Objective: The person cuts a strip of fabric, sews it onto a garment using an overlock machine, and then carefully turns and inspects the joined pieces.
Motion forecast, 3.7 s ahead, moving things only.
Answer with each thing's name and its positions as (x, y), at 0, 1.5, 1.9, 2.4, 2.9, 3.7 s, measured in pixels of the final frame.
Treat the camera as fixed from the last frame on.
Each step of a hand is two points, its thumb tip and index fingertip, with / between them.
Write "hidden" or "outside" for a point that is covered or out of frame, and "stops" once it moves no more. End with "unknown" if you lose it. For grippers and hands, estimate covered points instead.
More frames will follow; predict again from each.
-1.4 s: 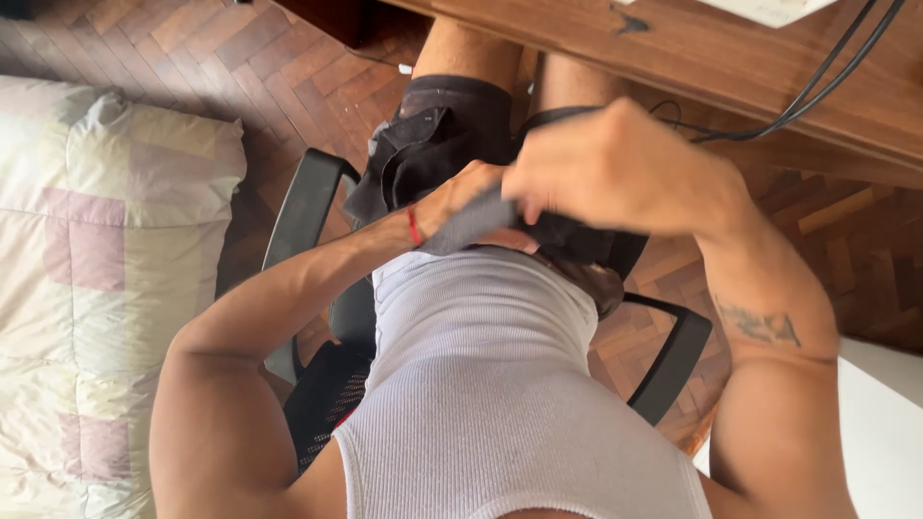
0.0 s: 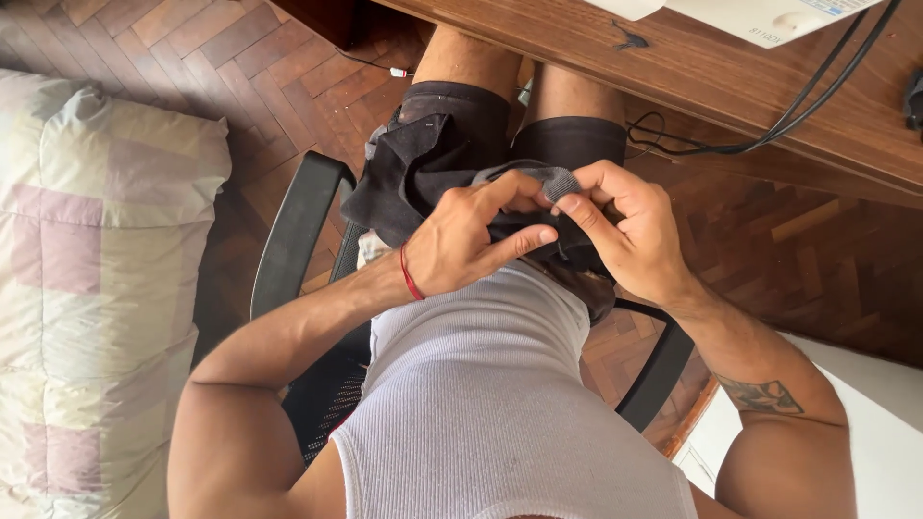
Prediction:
black fabric garment: (440, 180) (466, 182) (470, 183) (465, 170) (460, 169) (469, 189)
left hand: (555, 235)/(550, 200) (545, 215)/(540, 202) (533, 227)/(524, 228) (519, 221)/(518, 223) (519, 221)/(507, 211) (500, 190)/(511, 178)
right hand: (560, 195)/(552, 197) (565, 223)/(560, 222) (543, 230)/(538, 225) (537, 237)/(535, 221) (536, 234)/(535, 218) (532, 211)/(535, 192)

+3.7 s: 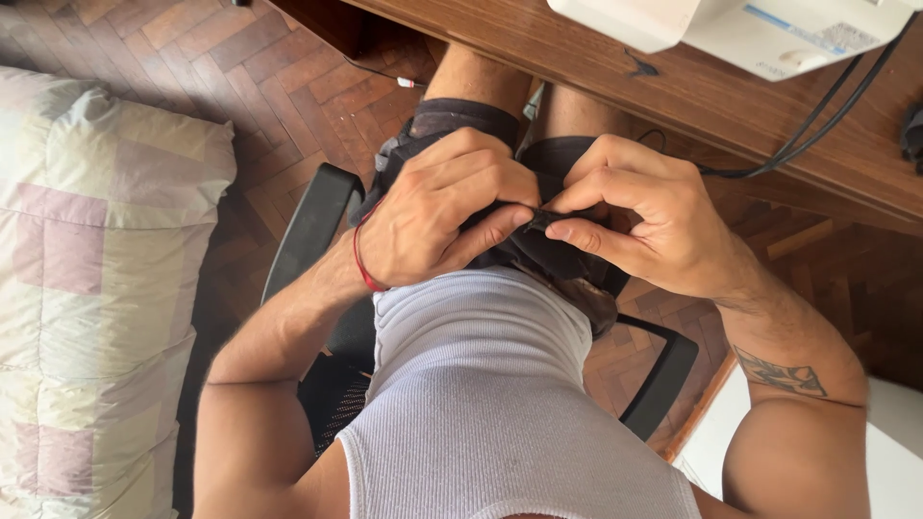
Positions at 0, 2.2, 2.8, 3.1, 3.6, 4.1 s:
black fabric garment: (490, 209) outside outside outside outside outside
left hand: (523, 213)/(532, 201) outside outside outside outside outside
right hand: (549, 232)/(553, 214) outside/(658, 6) (665, 25)/(692, 31) (644, 25)/outside (625, 23)/(659, 2) (678, 6)/(664, 26)

